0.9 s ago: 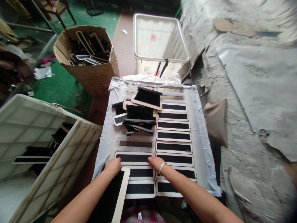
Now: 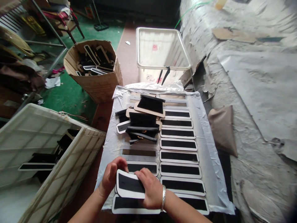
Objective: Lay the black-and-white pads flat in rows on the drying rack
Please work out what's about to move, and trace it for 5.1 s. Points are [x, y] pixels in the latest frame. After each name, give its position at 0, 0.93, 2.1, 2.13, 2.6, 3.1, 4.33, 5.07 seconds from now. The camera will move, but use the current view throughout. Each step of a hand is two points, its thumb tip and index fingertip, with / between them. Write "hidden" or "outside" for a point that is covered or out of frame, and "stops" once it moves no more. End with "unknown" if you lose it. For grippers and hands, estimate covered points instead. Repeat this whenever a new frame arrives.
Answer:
black pad with white border: [131, 185] [132, 174] [139, 154] [139, 154] [138, 154] [140, 154] hidden hidden
black pad with white border: [142, 138] [142, 138] [142, 138] [142, 138] [142, 138] [142, 138] [139, 142] [126, 166]
left hand: [115, 164]/[126, 164] [121, 165]/[123, 165] [123, 154]/[119, 160] [122, 155]/[118, 161] [122, 156]/[118, 160] [123, 152]/[125, 150] [123, 137]/[128, 135] [113, 142]/[125, 143]
right hand: [140, 199]/[134, 179] [139, 179]/[135, 160] [153, 153]/[157, 154] [153, 153]/[157, 154] [154, 153]/[156, 152] [154, 148]/[156, 145] [150, 136]/[148, 135] [143, 164]/[132, 148]

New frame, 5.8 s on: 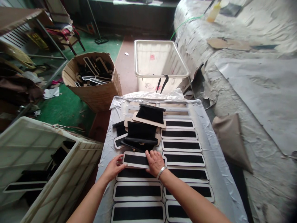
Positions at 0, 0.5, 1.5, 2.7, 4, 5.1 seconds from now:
black pad with white border: [120, 138] [120, 138] [120, 138] [120, 138] [131, 154] [140, 145]
black pad with white border: [141, 133] [141, 133] [140, 131] [143, 118] [146, 114] [140, 128]
black pad with white border: [150, 115] [150, 115] [150, 115] [151, 109] [150, 108] [153, 112]
left hand: [127, 162]/[124, 155] [125, 159]/[121, 161] [122, 156]/[119, 159] [132, 162]/[133, 154] [117, 149]/[117, 149] [128, 142]/[127, 139]
right hand: [146, 169]/[146, 151] [137, 152]/[140, 149] [145, 162]/[143, 153] [155, 115]/[156, 115] [156, 114]/[159, 106] [157, 142]/[159, 143]

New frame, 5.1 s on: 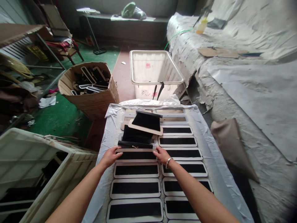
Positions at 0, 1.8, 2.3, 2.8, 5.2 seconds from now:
black pad with white border: [136, 155] [153, 117] stops
black pad with white border: [136, 137] [135, 133] [132, 109] [128, 132] [146, 117]
left hand: [124, 152]/[123, 149] [120, 143]/[119, 137] [127, 111]/[129, 116] [122, 141]/[120, 144] unknown
right hand: [154, 151]/[157, 153] [143, 136]/[144, 139] unknown

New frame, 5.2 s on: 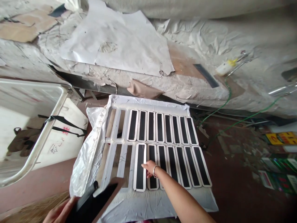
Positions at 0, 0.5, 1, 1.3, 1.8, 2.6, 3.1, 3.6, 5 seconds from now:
black pad with white border: [140, 167] [142, 166] [141, 165] [140, 174] stops
black pad with white border: hidden [142, 208] [142, 208] [142, 208] [117, 186] [136, 181] [134, 162] [126, 165] [130, 165]
right hand: [142, 165]/[144, 170] [144, 164]/[147, 170] [143, 166]/[145, 164] [145, 166]/[139, 158] [131, 173]/[125, 174] [142, 162]/[134, 161] [138, 151]/[132, 147] [136, 158]/[129, 151] [134, 154]/[135, 156]

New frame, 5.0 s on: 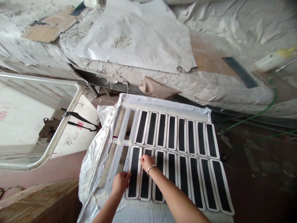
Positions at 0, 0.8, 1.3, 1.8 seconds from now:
right hand: [140, 160]/[141, 163] [138, 150]/[137, 147] [138, 148]/[138, 148] [140, 152]/[137, 148]

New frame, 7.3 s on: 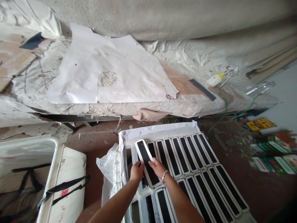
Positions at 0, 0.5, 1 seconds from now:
black pad with white border: [148, 163] [143, 167] [144, 167]
left hand: [143, 163]/[144, 165] [139, 168]/[138, 174] [141, 168]/[138, 174]
right hand: [149, 162]/[149, 164] [149, 171]/[149, 170] [150, 171]/[150, 172]

